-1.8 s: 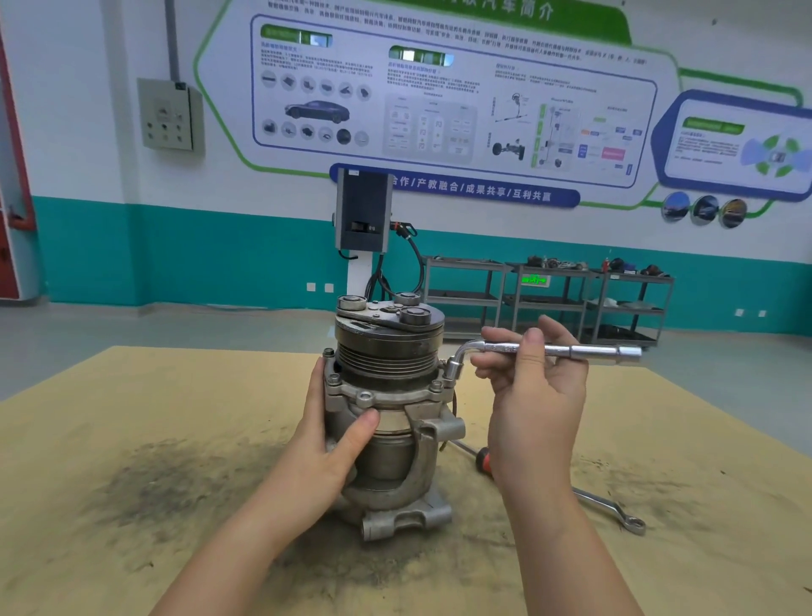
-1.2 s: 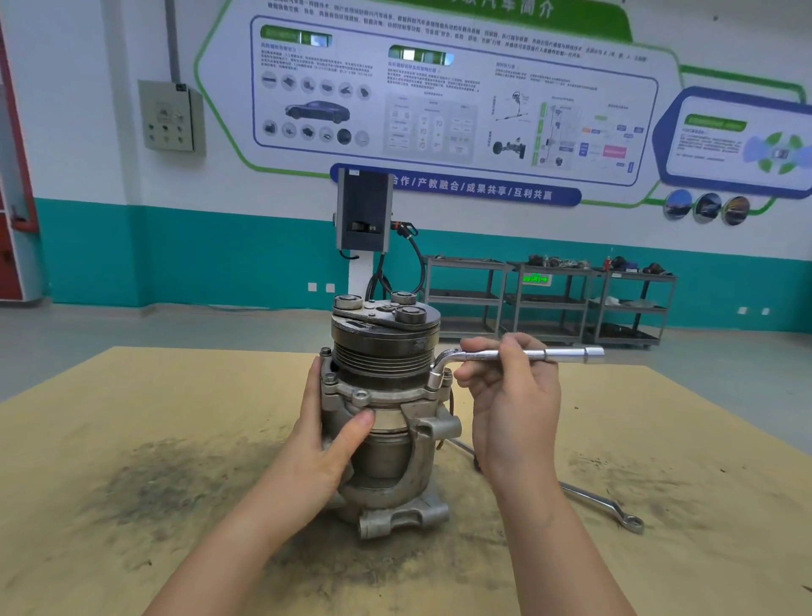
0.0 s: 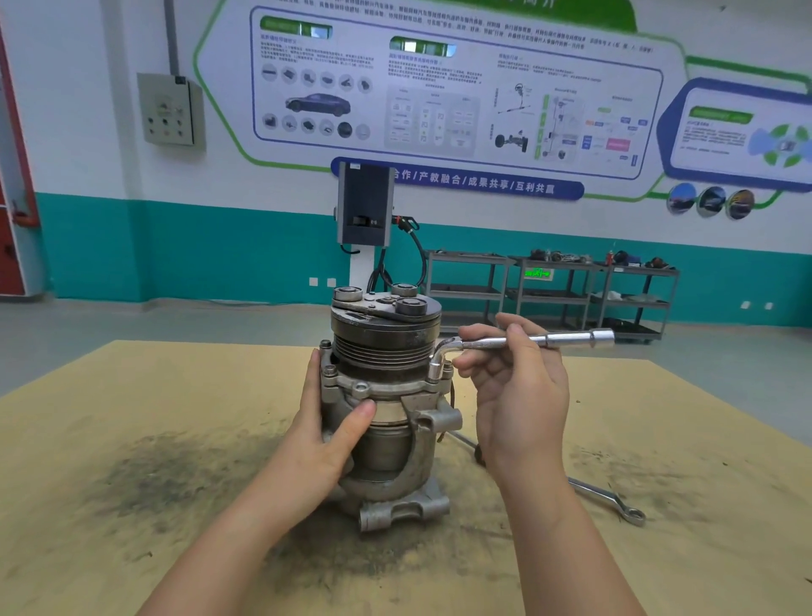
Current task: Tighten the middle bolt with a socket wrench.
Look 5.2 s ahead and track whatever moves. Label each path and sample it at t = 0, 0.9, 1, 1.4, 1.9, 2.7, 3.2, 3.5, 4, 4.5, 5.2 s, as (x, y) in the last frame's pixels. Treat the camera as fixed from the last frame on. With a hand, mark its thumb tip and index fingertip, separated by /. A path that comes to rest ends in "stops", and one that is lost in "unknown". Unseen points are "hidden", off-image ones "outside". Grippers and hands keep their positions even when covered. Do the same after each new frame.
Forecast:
silver L-shaped socket wrench: (520, 342) (384, 367) (473, 345) (521, 342) (519, 378) (524, 344) (524, 358) (390, 381) (536, 341) (519, 337) (498, 342)
left hand: (368, 397)/(315, 334) (369, 402)/(319, 337) (372, 407)/(325, 338) (379, 392)/(320, 322) (373, 386)/(314, 332) (369, 399)/(329, 318) (367, 394)/(325, 322) (370, 386)/(326, 323) (368, 384)/(335, 326) stops
right hand: (513, 329)/(497, 319) (391, 361)/(390, 342) (444, 328)/(434, 326) (508, 326)/(496, 323) (485, 342)/(478, 345) (510, 328)/(486, 330) (513, 327)/(490, 341) (381, 360)/(384, 367) (530, 324)/(520, 310) (505, 324)/(501, 321) (488, 328)/(488, 329)

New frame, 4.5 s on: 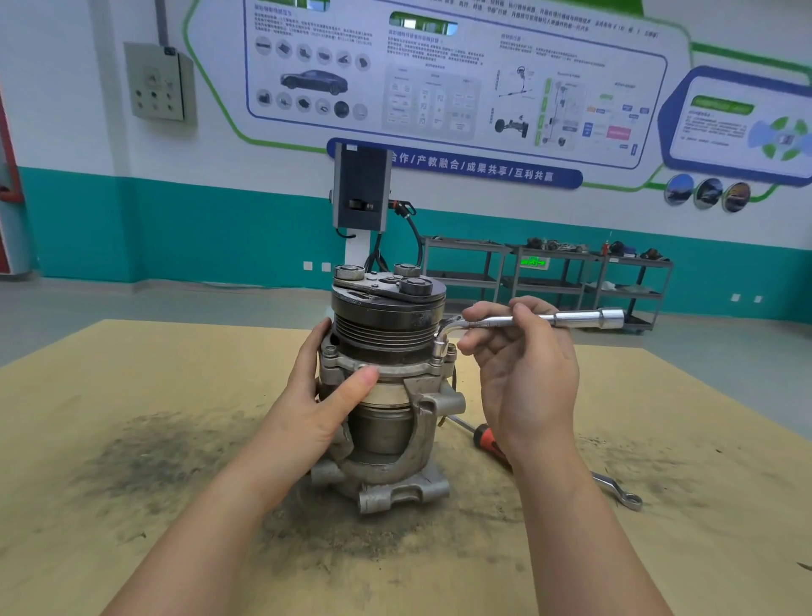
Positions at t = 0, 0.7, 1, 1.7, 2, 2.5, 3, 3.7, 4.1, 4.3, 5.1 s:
silver L-shaped socket wrench: (527, 320) (503, 326) (525, 316) (486, 378) (520, 349) (531, 335) (584, 284) (530, 312) (492, 299) (498, 296) (517, 316)
left hand: (369, 372)/(332, 306) (369, 370)/(334, 310) (369, 370)/(335, 307) (375, 376)/(338, 308) (378, 377)/(327, 304) (390, 380)/(336, 301) (431, 364)/(312, 297) (435, 370)/(285, 325) (422, 382)/(309, 327) (416, 376)/(312, 321) (372, 366)/(314, 325)
right hand: (512, 306)/(509, 304) (493, 311)/(494, 312) (502, 295)/(498, 300) (446, 333)/(423, 330) (485, 310)/(470, 311) (492, 307)/(478, 303) (593, 278)/(587, 267) (527, 297)/(523, 294) (486, 289)/(483, 283) (494, 285)/(496, 280) (506, 291)/(500, 295)

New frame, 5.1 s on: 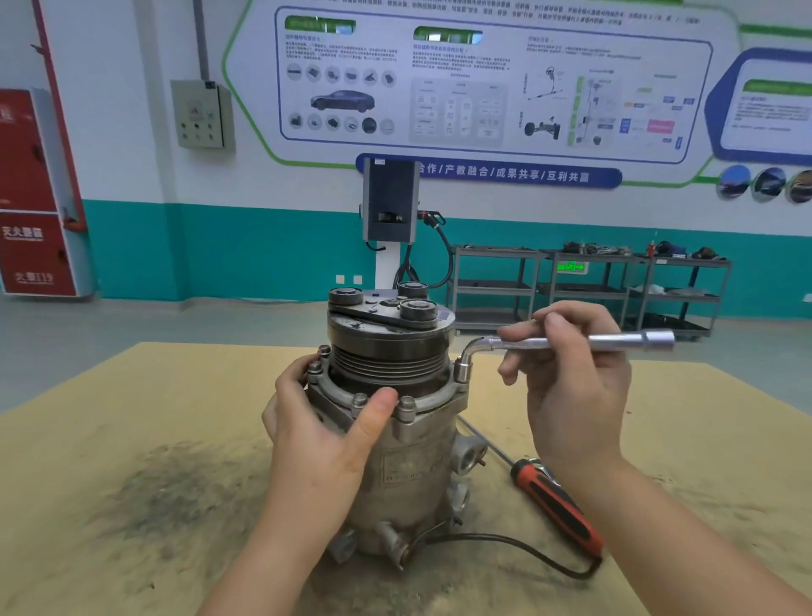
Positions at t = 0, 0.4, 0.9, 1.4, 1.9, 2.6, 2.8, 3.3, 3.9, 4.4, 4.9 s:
silver L-shaped socket wrench: (561, 343) (435, 393) (543, 325) (556, 346) (434, 373) (544, 323) (544, 324) (565, 368) (564, 314) (536, 338) (549, 319)
left hand: (390, 406)/(329, 355) (428, 433)/(333, 345) (402, 417)/(322, 338) (417, 434)/(319, 340) (417, 432)/(333, 345) (412, 430)/(329, 347) (412, 430)/(329, 347) (414, 429)/(328, 347) (429, 443)/(312, 334) (427, 432)/(331, 342) (424, 431)/(318, 341)
right hand: (545, 312)/(538, 318) (436, 370)/(429, 357) (539, 311)/(543, 303) (530, 329)/(537, 322) (452, 350)/(429, 326) (527, 320)/(531, 290) (521, 321)/(529, 292) (530, 321)/(521, 335) (527, 295)/(535, 283) (512, 331)/(507, 323) (505, 303)/(502, 304)

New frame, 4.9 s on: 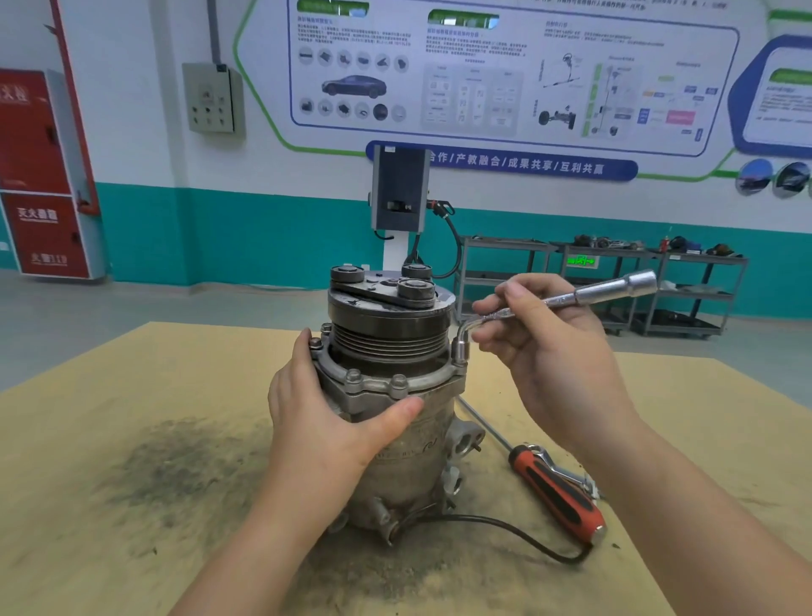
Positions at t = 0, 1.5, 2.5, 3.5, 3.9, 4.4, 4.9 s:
silver L-shaped socket wrench: (551, 302) (590, 282) (531, 313) (556, 310) (536, 357) (553, 303) (529, 316)
right hand: (507, 285)/(503, 286) (545, 259)/(580, 246) (518, 292)/(522, 295) (525, 284)/(528, 287) (484, 321)/(476, 326) (533, 282)/(538, 275) (517, 303)/(495, 308)

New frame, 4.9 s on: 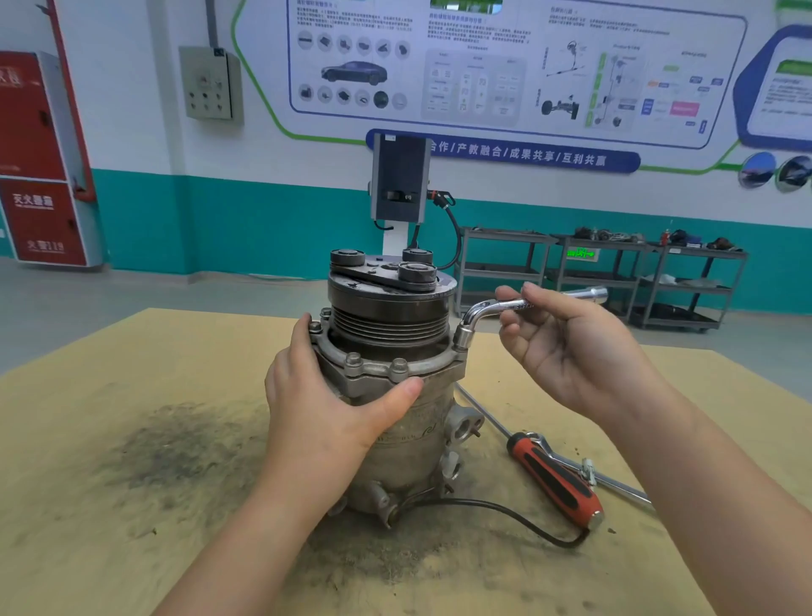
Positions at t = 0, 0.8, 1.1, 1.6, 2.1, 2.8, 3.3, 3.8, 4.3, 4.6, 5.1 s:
silver L-shaped socket wrench: (530, 302) (559, 319) (550, 306) (551, 309) (547, 310) (542, 295) (565, 322) (580, 279) (548, 304) (538, 305) (525, 299)
left hand: (423, 385)/(322, 307) (443, 391)/(313, 312) (466, 385)/(321, 341) (312, 327)/(347, 322) (348, 349)/(336, 330) (362, 347)/(299, 311) (442, 392)/(311, 303) (441, 386)/(318, 305) (440, 388)/(318, 302) (441, 388)/(326, 304) (441, 388)/(328, 306)
right hand: (518, 289)/(497, 293) (514, 287)/(530, 286) (534, 288)/(545, 279) (531, 294)/(543, 283) (528, 299)/(544, 294) (508, 283)/(514, 276) (515, 304)/(511, 297) (547, 246)/(546, 240) (530, 288)/(529, 277) (520, 291)/(516, 284) (514, 283)/(499, 286)

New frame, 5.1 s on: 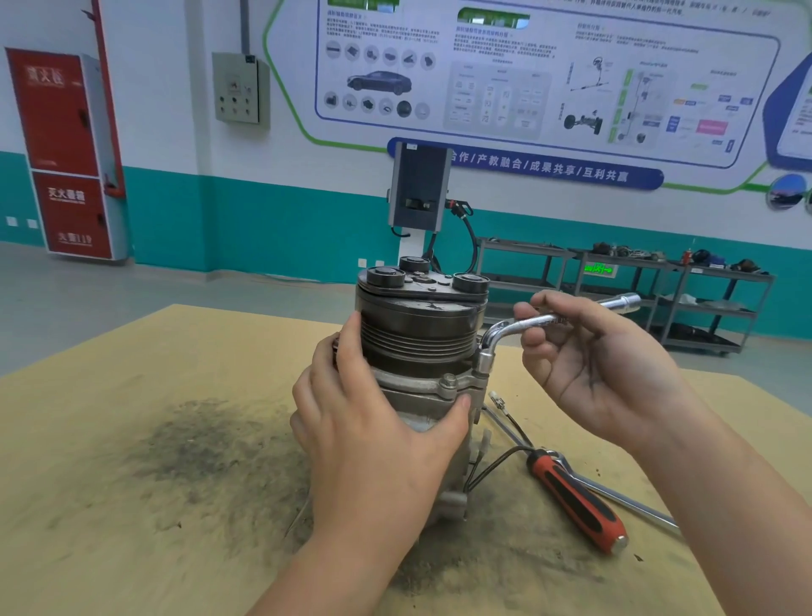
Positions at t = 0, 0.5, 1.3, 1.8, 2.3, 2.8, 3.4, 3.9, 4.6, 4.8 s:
silver L-shaped socket wrench: (558, 316) (599, 343) (588, 298) (562, 317) (555, 321) (537, 375) (571, 328) (567, 315) (594, 370) (567, 340)
right hand: (547, 299)/(531, 302) (568, 318)/(551, 308) (576, 275)/(574, 274) (550, 299)/(545, 305) (546, 305)/(546, 309) (498, 336)/(486, 323) (565, 316)/(570, 304) (551, 306)/(551, 290) (535, 327)/(517, 317) (509, 304)/(494, 306)

